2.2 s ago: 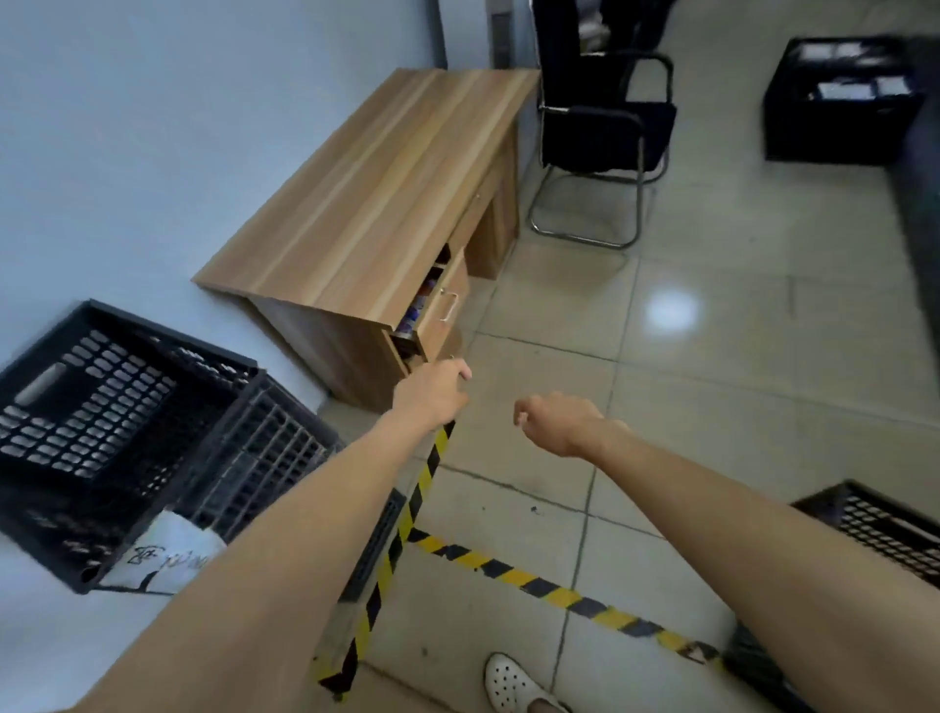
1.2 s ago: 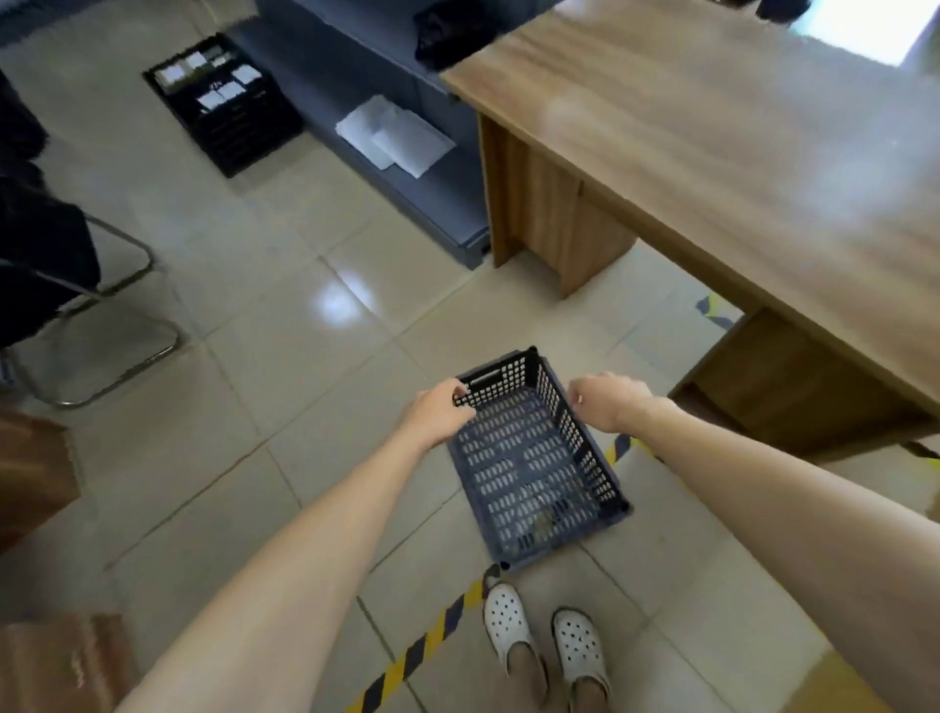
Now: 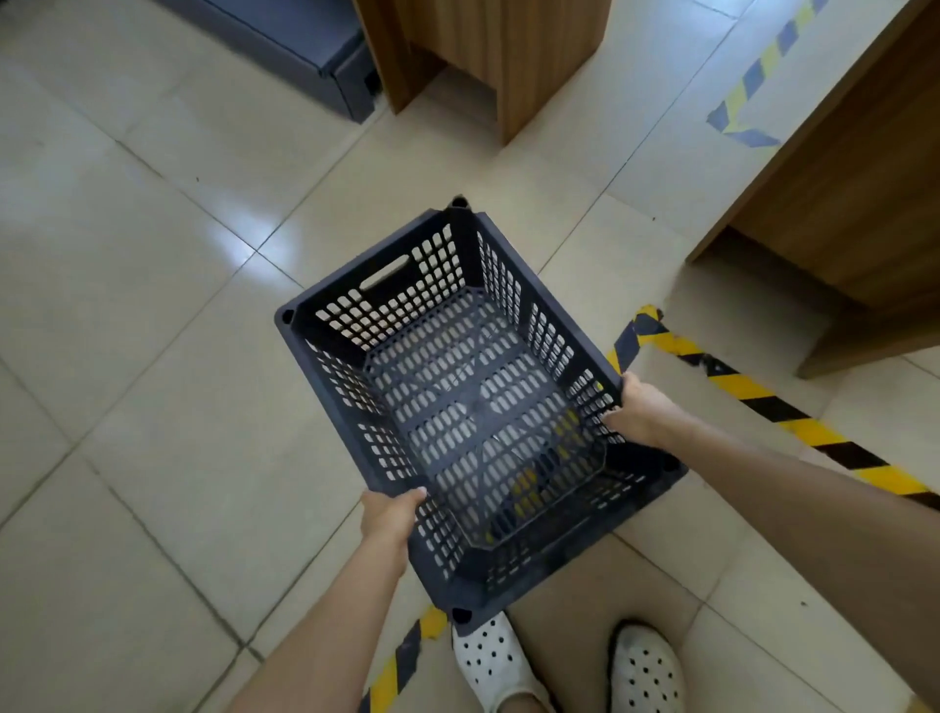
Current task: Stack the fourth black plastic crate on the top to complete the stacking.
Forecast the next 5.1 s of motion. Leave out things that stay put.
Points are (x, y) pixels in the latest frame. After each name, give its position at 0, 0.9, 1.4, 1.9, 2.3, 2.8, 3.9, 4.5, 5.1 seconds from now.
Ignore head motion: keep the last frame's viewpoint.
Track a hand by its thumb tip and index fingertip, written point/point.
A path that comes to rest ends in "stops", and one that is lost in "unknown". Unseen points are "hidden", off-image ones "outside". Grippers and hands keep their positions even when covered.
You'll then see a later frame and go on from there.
black plastic crate: (473, 412) (307, 396) hidden hidden hidden hidden hidden hidden hidden
left hand: (424, 491)/(392, 490) outside unknown
right hand: (608, 412)/(622, 395) (546, 169)/(549, 154) unknown

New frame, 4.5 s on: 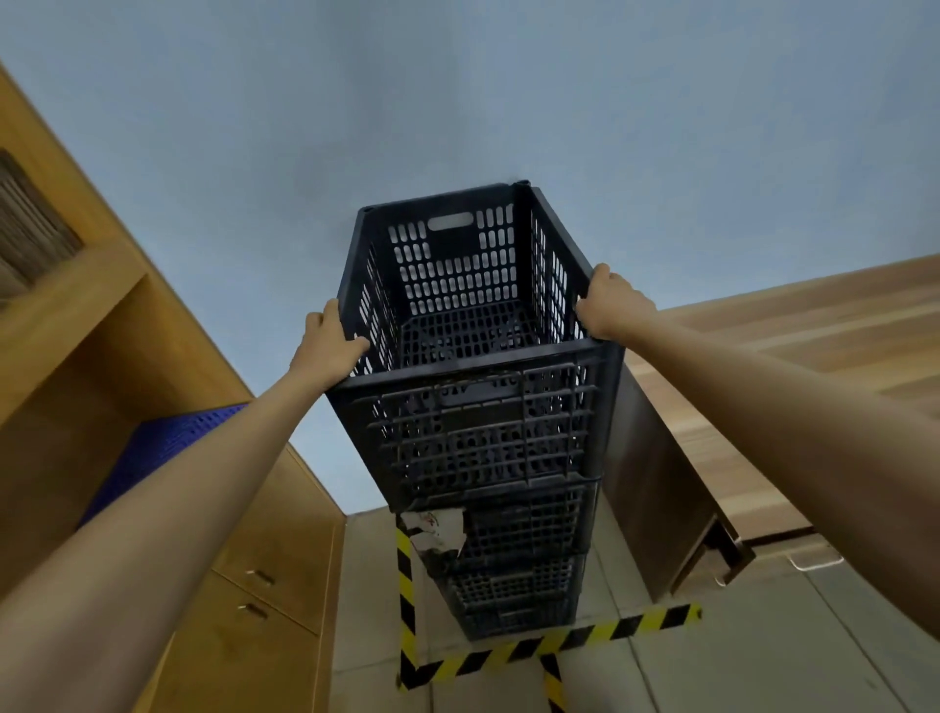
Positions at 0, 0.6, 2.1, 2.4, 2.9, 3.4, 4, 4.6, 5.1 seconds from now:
black plastic crate: (470, 353) (464, 360) (454, 364) (443, 374) (457, 376) (498, 343) (533, 336) (533, 339) (534, 344)
black plastic crate with white label: (507, 522) (507, 522) (477, 549) (460, 568) (482, 576) (551, 525) (627, 480) (628, 482) (615, 499)
black plastic crate: (514, 581) (514, 581) (499, 586) (489, 598) (491, 598) (500, 589) (542, 558) stops
black plastic crate: (519, 617) (519, 617) (479, 654) (468, 680) (504, 690) (597, 614) (684, 555) (687, 558) (669, 582)
left hand: (366, 342)/(341, 306) (367, 361)/(370, 374) (427, 352)/(405, 398) (401, 361)/(377, 407) (418, 358)/(400, 401) (607, 315)/(569, 336) (580, 332)/(565, 308) (567, 340)/(561, 310) (560, 354)/(558, 323)
right hand: (586, 301)/(601, 281) (570, 308)/(576, 335) (522, 363)/(576, 375) (493, 388)/(550, 401) (532, 391)/(552, 388) (609, 306)/(571, 288) (587, 294)/(575, 276) (586, 293)/(573, 273) (588, 308)/(588, 286)

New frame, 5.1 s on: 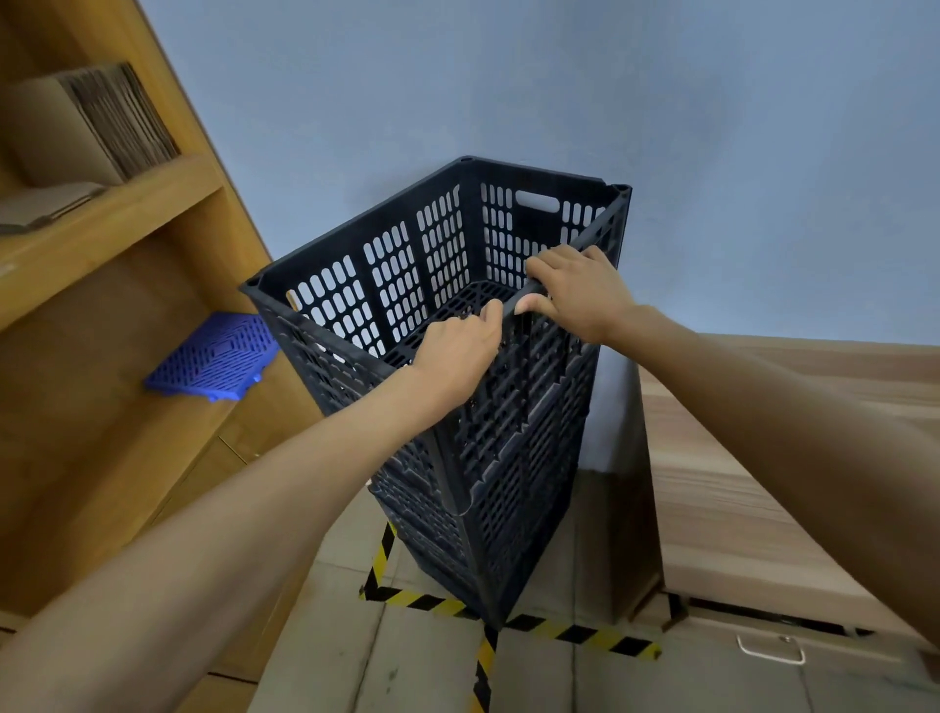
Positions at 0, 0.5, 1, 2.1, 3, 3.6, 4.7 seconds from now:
black plastic crate: (455, 323) (433, 339) (402, 332) (378, 308) (360, 266) (384, 259) (405, 258)
black plastic crate with white label: (482, 492) (445, 503) (394, 493) (366, 462) (337, 401) (363, 390) (390, 390)
black plastic crate: (488, 541) (444, 563) (397, 545) (357, 508) (328, 440) (352, 427) (385, 425)
black plastic crate: (493, 584) (441, 610) (395, 583) (352, 539) (321, 464) (345, 449) (380, 447)
left hand: (480, 341)/(483, 309) (434, 361)/(434, 325) (326, 357)/(323, 332) (330, 294)/(310, 318) (313, 284)/(300, 252) (342, 276)/(322, 249) (363, 284)/(348, 250)
right hand: (515, 301)/(539, 281) (455, 324)/(497, 293) (342, 333)/(422, 319) (351, 314)/(407, 303) (332, 272)/(363, 256) (359, 264)/(387, 244) (382, 272)/(412, 248)

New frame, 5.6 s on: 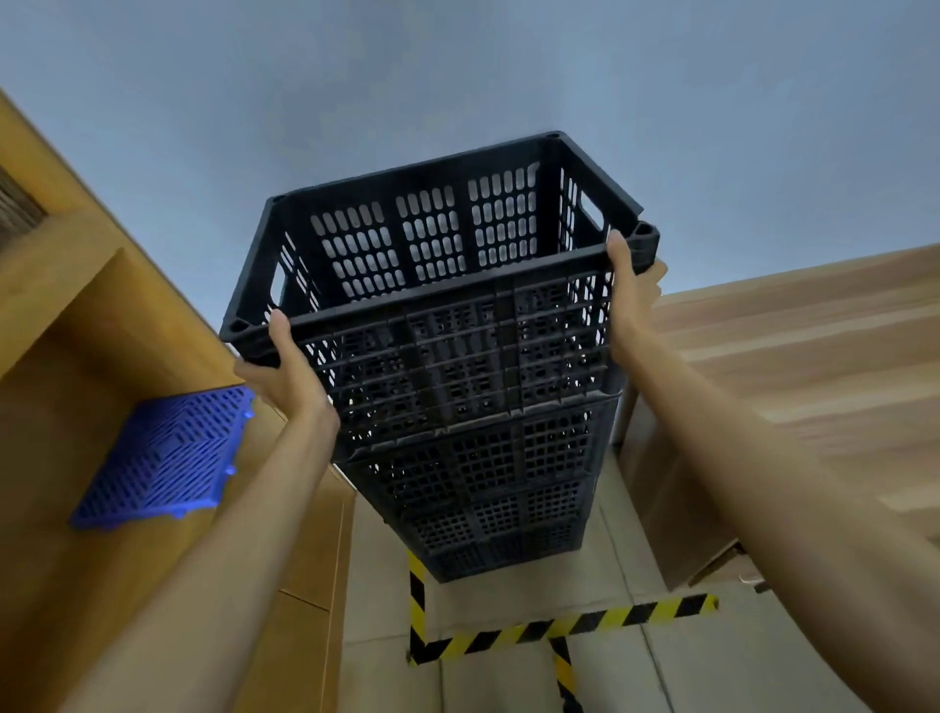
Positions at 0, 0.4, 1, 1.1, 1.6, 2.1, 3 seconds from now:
black plastic crate: (444, 301) (450, 297) (456, 280) (458, 279) (454, 290) (460, 281) (473, 290)
black plastic crate with white label: (485, 459) (484, 452) (487, 437) (490, 435) (490, 448) (497, 438) (495, 464)
black plastic crate: (493, 515) (495, 508) (498, 490) (502, 489) (508, 499) (511, 492) (506, 526)
black plastic crate: (502, 551) (504, 542) (504, 523) (508, 521) (518, 530) (518, 527) (515, 568)
left hand: (277, 316)/(248, 354) (277, 312)/(254, 344) (298, 294)/(279, 318) (298, 294)/(274, 321) (282, 295)/(266, 322) (297, 290)/(274, 316) (336, 291)/(301, 255)
right hand: (611, 236)/(631, 258) (618, 244)/(628, 268) (623, 222)/(638, 242) (625, 221)/(640, 241) (622, 248)/(634, 262) (621, 228)/(635, 245) (623, 249)/(663, 246)

